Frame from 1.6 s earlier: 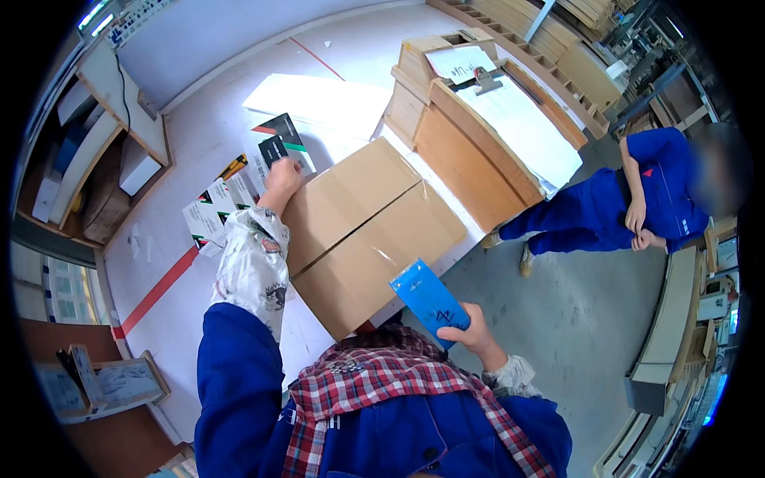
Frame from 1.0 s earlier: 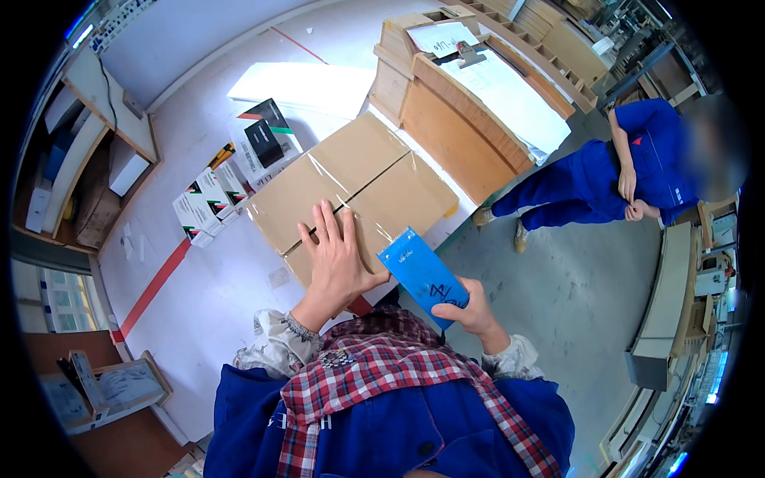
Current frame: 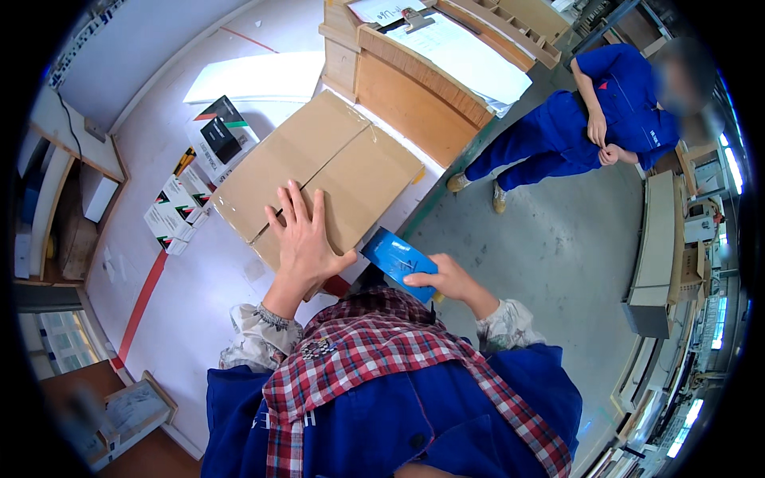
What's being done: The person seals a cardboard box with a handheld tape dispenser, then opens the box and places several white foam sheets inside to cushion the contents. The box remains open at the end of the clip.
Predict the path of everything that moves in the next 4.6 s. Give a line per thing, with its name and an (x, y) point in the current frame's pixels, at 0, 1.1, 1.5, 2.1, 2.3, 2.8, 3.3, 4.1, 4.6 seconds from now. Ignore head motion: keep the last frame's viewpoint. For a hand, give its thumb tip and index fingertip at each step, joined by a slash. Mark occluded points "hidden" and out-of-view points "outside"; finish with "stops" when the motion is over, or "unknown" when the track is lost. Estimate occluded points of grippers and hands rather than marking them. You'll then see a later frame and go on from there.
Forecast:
brown cardboard box: (316, 183) (286, 228) (275, 231) (275, 231) (275, 231) (275, 231) (275, 231) (296, 225) (296, 224)
blue handheld tape dispenser: (400, 263) (429, 194) (333, 261) (323, 235) (298, 211) (299, 212) (303, 209) (424, 179) (436, 176)
left hand: (351, 249)/(318, 194) (299, 304)/(320, 278) (256, 301)/(241, 236) (169, 269)/(178, 269) (159, 274)/(168, 278) (200, 265)/(209, 272) (205, 260)/(200, 260) (231, 213)/(205, 199) (231, 214)/(206, 201)
right hand: (409, 281)/(415, 280) (441, 249)/(427, 220) (370, 300)/(364, 268) (353, 255)/(348, 231) (321, 221)/(331, 206) (316, 218)/(329, 206) (319, 210)/(330, 204) (438, 188)/(450, 181) (449, 183)/(458, 177)

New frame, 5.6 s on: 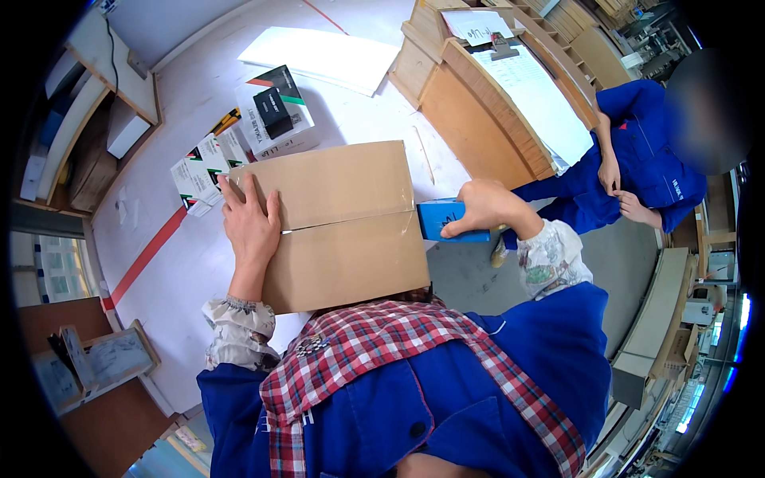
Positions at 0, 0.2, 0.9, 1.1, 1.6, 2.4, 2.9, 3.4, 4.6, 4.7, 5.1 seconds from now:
brown cardboard box: (332, 223) (328, 222) (326, 220) (327, 222) (326, 219) (307, 228) (316, 236) (294, 231) (299, 222) stops
blue handheld tape dispenser: (451, 221) (436, 228) (435, 174) (433, 174) (432, 173) (443, 189) (414, 240) (450, 233) (478, 295) (472, 291) (470, 287)
left hand: (271, 196)/(244, 175) (252, 190)/(225, 179) (388, 265)/(360, 218) (327, 266)/(295, 227) (256, 261)/(229, 224) (111, 135)/(155, 117) (265, 113)/(245, 123) (341, 235)/(329, 185) (222, 101)/(220, 107) (226, 106)/(225, 113) (230, 116)/(229, 127)
right hand: (449, 236)/(474, 216) (426, 243)/(452, 237) (399, 205)/(446, 196) (402, 204)/(444, 195) (407, 197)/(432, 196) (429, 197)/(423, 207) (405, 241)/(397, 240) (427, 251)/(433, 241) (495, 331)/(486, 298) (485, 326)/(478, 295) (485, 321)/(481, 296)

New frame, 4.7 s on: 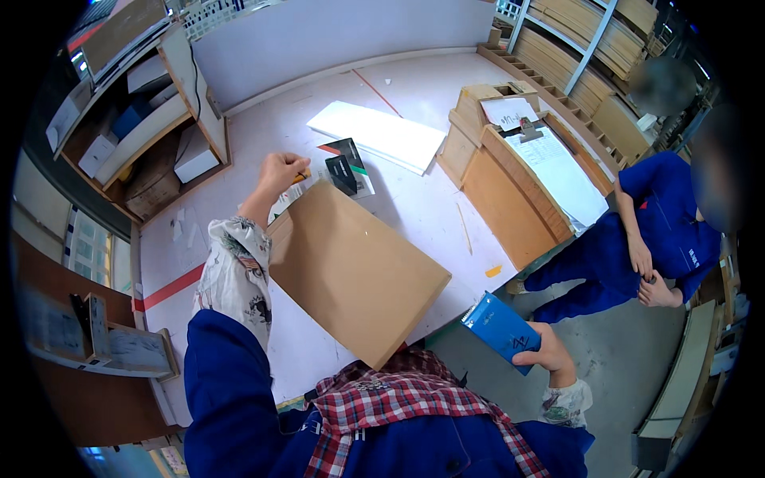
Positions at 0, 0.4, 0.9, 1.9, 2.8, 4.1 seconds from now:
brown cardboard box: (355, 272) (355, 272) (352, 271) (332, 265) stops
blue handheld tape dispenser: (503, 332) (501, 330) (506, 327) (465, 317) (450, 314) (447, 319)
left hand: (306, 160)/(303, 167) (307, 170)/(304, 180) (307, 170)/(304, 180) (300, 172)/(300, 179) (284, 185)/(288, 182) (348, 357)/(344, 342)
right hand: (514, 361)/(508, 338) (514, 357)/(511, 340) (519, 353)/(513, 335) (470, 340)/(468, 327) (454, 336)/(450, 324) (451, 341)/(451, 325)

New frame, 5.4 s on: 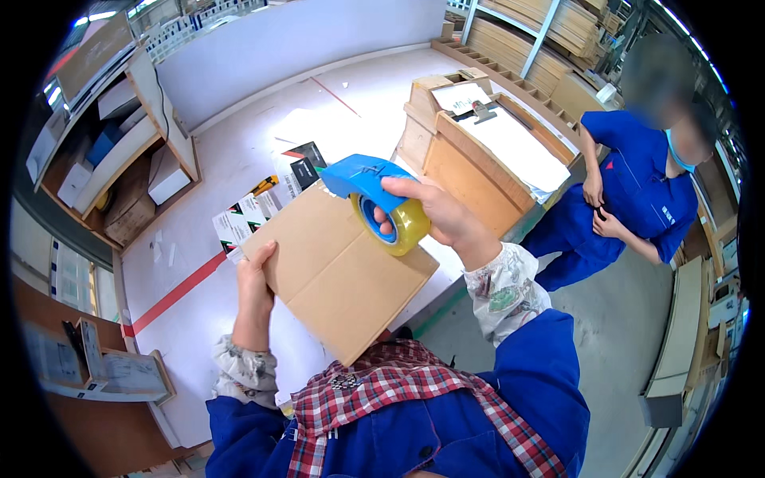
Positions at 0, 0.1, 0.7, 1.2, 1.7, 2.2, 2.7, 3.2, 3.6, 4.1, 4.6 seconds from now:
brown cardboard box: (337, 269) (335, 272) (354, 291) (354, 276) (348, 274) (344, 274) (359, 250) (325, 250) (331, 220) (335, 266) (357, 281)
blue handheld tape dispenser: (377, 194) (372, 194) (365, 203) (464, 279) (483, 302) (474, 323) (454, 309) (441, 291) (406, 174) (343, 192) (340, 188)
left hand: (269, 239)/(274, 233) (267, 246)/(274, 247) (356, 175)/(366, 170) (360, 174)/(354, 189) (354, 172)/(347, 187) (353, 172)/(347, 186) (273, 205)/(274, 215) (351, 331)/(346, 321) (280, 202)/(284, 198) (266, 250)/(265, 275) (319, 175)/(322, 179)
right hand: (390, 183)/(377, 200) (385, 184)/(375, 202) (381, 200)/(378, 217) (494, 301)/(477, 293) (511, 328)/(494, 305) (493, 341)/(481, 329) (471, 329)/(456, 322) (458, 311)/(448, 308) (427, 177)/(412, 193) (341, 182)/(346, 201) (338, 183)/(345, 203)

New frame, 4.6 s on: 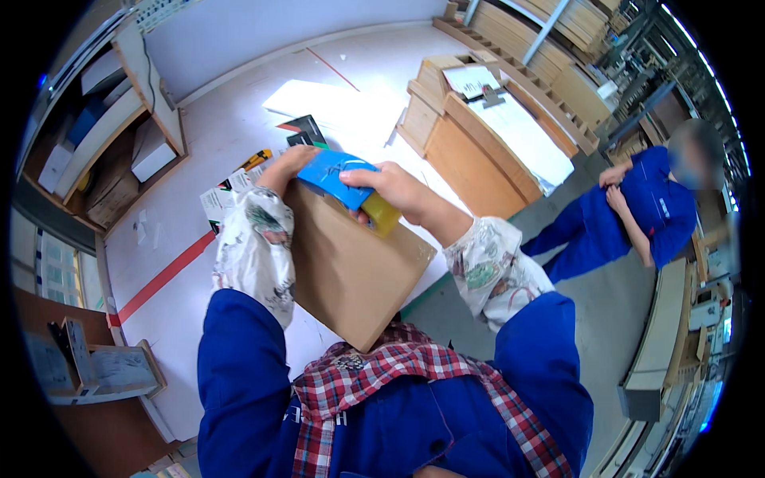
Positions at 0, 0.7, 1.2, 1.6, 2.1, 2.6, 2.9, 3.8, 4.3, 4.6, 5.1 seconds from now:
brown cardboard box: (353, 265) (329, 268) (325, 267) (326, 269) (324, 269) (332, 266) (331, 258) (322, 243) (337, 242) (367, 255) (328, 256)
blue handheld tape dispenser: (345, 185) (490, 306) (502, 301) (493, 305) (502, 300) (481, 303) (463, 301) (446, 301) (458, 297) (467, 227) (366, 183)
left hand: (318, 151)/(321, 155) (310, 155)/(312, 166) (309, 155)/(309, 167) (309, 154)/(308, 168) (308, 154)/(308, 168) (311, 151)/(303, 157) (395, 220)/(390, 202) (334, 312)/(335, 299) (367, 310)/(364, 292) (286, 235)/(292, 211) (236, 235)/(239, 255)
right hand: (344, 181)/(349, 201) (511, 322)/(498, 312) (528, 319)/(512, 307) (516, 322)/(499, 304) (529, 315)/(510, 302) (501, 316)/(487, 306) (484, 315)/(470, 308) (458, 315)/(448, 298) (473, 316)/(460, 304) (496, 245)/(473, 241) (361, 165)/(359, 191)

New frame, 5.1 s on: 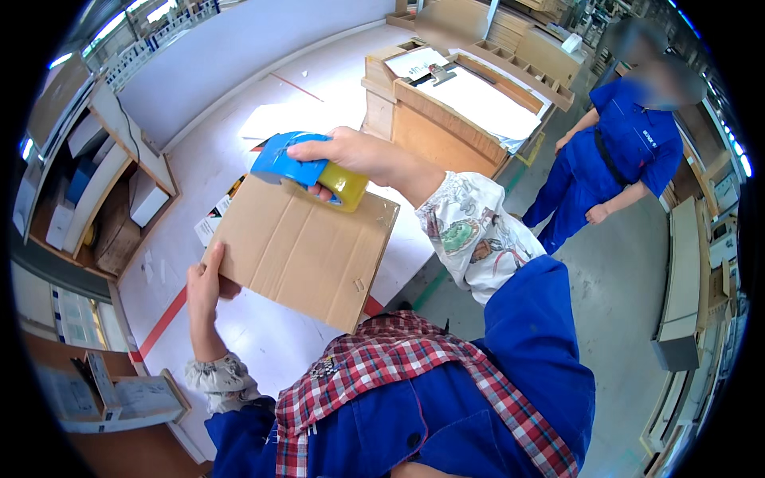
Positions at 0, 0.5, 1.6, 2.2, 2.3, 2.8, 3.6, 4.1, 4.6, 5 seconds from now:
brown cardboard box: (306, 249) (288, 240) (302, 231) (305, 241) (303, 243) (306, 245) (296, 246) (297, 246) (316, 238) (307, 244)
blue handheld tape dispenser: (305, 167) (301, 149) (350, 123) (496, 253) (502, 252) (485, 278) (427, 260) (408, 270) (415, 212) (436, 205)
left hand: (220, 242)/(228, 262) (248, 138)/(256, 147) (279, 129)/(283, 142) (283, 144)/(284, 159) (281, 145)/(283, 159) (284, 147)/(285, 161) (280, 146)/(281, 160) (277, 144)/(276, 161) (278, 132)/(271, 146) (284, 134)/(275, 144)
right hand: (294, 152)/(304, 176) (266, 139)/(273, 159) (309, 124)/(313, 152) (541, 249)/(509, 245) (553, 244)/(517, 240) (525, 276)/(499, 275) (442, 261)/(439, 272) (410, 274)/(425, 279) (399, 238)/(413, 225) (353, 216)/(354, 188)

